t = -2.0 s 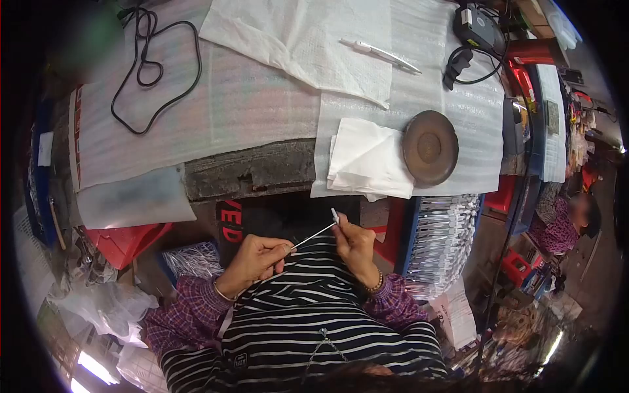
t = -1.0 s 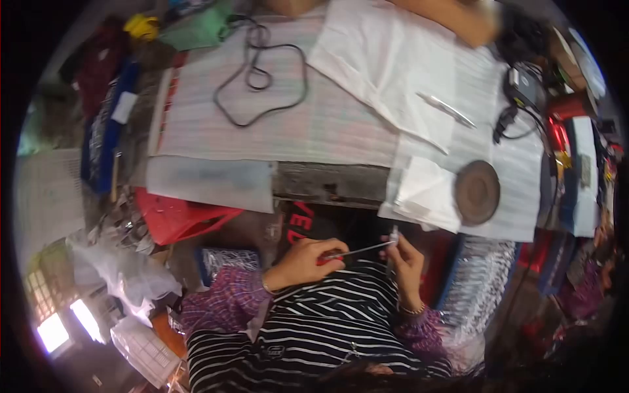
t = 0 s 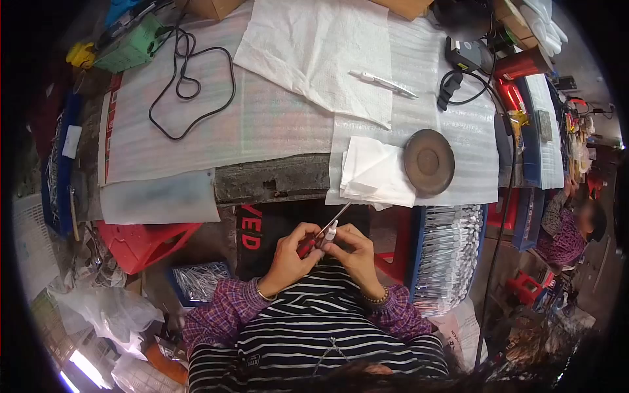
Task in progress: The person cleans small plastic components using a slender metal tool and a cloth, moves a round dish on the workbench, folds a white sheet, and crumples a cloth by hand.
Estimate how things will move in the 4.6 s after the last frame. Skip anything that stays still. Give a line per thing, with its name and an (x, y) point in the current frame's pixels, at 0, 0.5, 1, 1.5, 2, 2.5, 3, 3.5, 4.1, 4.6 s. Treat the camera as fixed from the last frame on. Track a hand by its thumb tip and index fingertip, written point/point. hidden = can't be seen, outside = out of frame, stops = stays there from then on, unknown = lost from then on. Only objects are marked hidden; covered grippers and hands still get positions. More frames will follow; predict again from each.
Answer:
red-handled screwdriver: (322, 230) (317, 227) (316, 231) (105, 147) (70, 125) (70, 135) (96, 134) (333, 238) (300, 209) (326, 227)
slender silver part with white plastic tip: (328, 238) (328, 238) (333, 233) (320, 228) (316, 230) (312, 231) (308, 233) (323, 257) (331, 255) (337, 257)
small white cloth: (72, 141) (72, 141) (72, 141) (72, 141) (72, 132) (78, 138) (115, 145) (328, 230) (310, 224) (348, 246)
left hand: (321, 250)/(318, 234) (320, 251)/(314, 235) (322, 251)/(317, 234) (110, 160)/(107, 147) (73, 145)/(69, 134) (75, 148)/(71, 145) (107, 148)/(108, 150) (313, 235)/(318, 224) (293, 223)/(295, 210) (324, 239)/(325, 231)
right hand: (324, 248)/(324, 231) (323, 250)/(322, 231) (330, 241)/(323, 233) (317, 233)/(312, 233) (315, 228)/(310, 224) (306, 229)/(303, 227) (307, 237)/(302, 229) (315, 252)/(304, 241) (328, 257)/(316, 243) (340, 233)/(330, 252)

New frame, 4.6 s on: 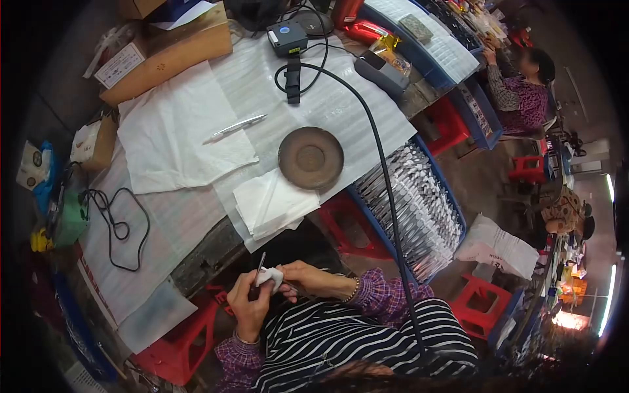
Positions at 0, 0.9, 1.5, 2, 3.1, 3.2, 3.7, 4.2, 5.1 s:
red-handled screwdriver: (259, 270) (126, 308) (70, 312) (129, 287) (161, 267) stops
slender silver part with white plastic tip: (286, 286) (271, 278) (262, 275) (299, 262) (415, 134) (413, 135) (403, 138) hidden hidden
small white cloth: (270, 278) (144, 306) (71, 298) hidden hidden hidden (70, 286) stops
left hand: (265, 280)/(259, 274) (138, 309)/(137, 308) (80, 307)/(75, 311) (144, 286)/(142, 283) (179, 279)/(175, 275) stops
right hand: (276, 267)/(278, 286) (269, 275)/(262, 280) (259, 279)/(254, 275) (299, 272)/(291, 258) (415, 138)/(412, 128) (412, 138)/(410, 128) (407, 140)/(402, 130) stops

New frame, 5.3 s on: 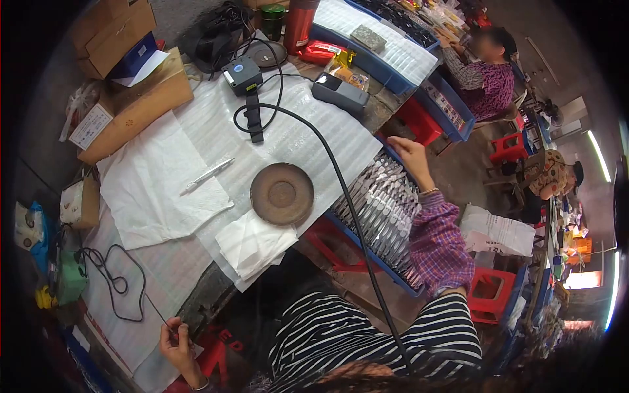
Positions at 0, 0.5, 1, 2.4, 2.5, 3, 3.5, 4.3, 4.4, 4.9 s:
red-handled screwdriver: (162, 319) (184, 324) (195, 328) (214, 318) (214, 319) (214, 319) (230, 320) (241, 317) (243, 317) (254, 311)
slender silver part with white plastic tip: (207, 176) (207, 176) (207, 176) (207, 176) (207, 176) (207, 176) (193, 178) (243, 230) (262, 261) (289, 291)
left hand: (181, 324)/(178, 320) (201, 332)/(197, 326) (208, 336)/(204, 329) (227, 329)/(220, 320) (226, 330)/(220, 320) (226, 332)/(220, 322) (238, 330)/(234, 322) (254, 328)/(250, 319) (253, 327)/(251, 320) (264, 324)/(262, 320)
right hand: (395, 145)/(390, 139) (300, 127)/(287, 125) (314, 143)/(309, 131) outside unknown

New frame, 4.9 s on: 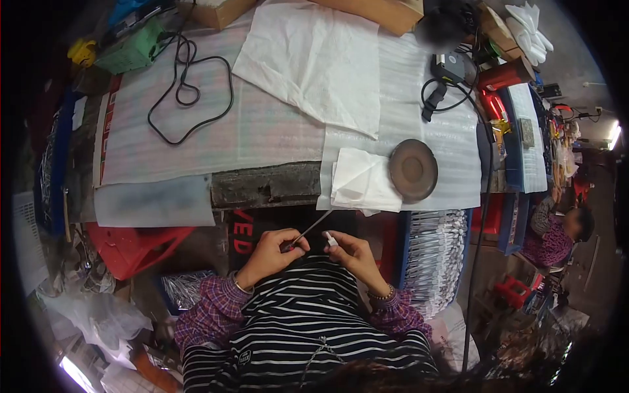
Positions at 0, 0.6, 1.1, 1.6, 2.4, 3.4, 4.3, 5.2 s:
red-handled screwdriver: (303, 234) (304, 234) (300, 235) (296, 235) (301, 242) (301, 243) (311, 244) (312, 248)
slender silver part with white plastic tip: (332, 242) (332, 241) (332, 243) (332, 243) (332, 244) (331, 244) (325, 256) (324, 259)
left hand: (300, 252)/(302, 248) (303, 255)/(305, 250) (303, 256)/(303, 253) (300, 255)/(302, 252) (297, 258)/(301, 259) (299, 257)/(305, 256) (310, 261)/(308, 258) (310, 265)/(308, 262)
right hand: (330, 247)/(325, 234) (330, 249)/(326, 236) (329, 250)/(326, 239) (328, 251)/(326, 237) (330, 251)/(328, 237) (329, 252)/(327, 238) (317, 266)/(317, 246) (316, 271)/(317, 253)

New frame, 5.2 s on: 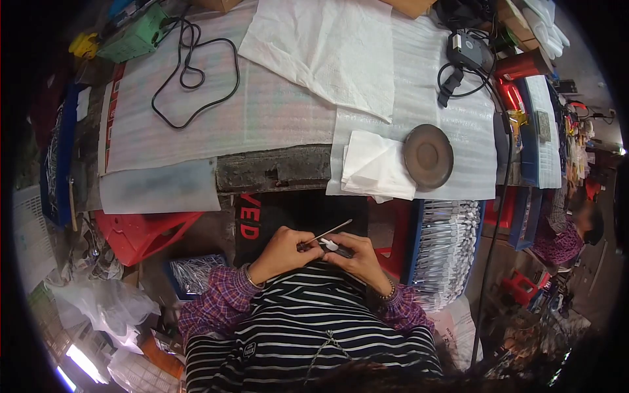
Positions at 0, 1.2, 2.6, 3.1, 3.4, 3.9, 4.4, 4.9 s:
slender silver part with white plastic tip: (333, 247) (332, 244) (352, 227) (360, 221) (359, 224) stops
left hand: (318, 252)/(316, 249) (319, 248)/(314, 245) (310, 245)/(317, 230) (307, 253)/(316, 237) stops
right hand: (324, 259)/(326, 240) (327, 253)/(325, 235) (350, 233)/(347, 218) (364, 224)/(356, 212) (357, 229)/(358, 212) (354, 232)/(353, 220) stops

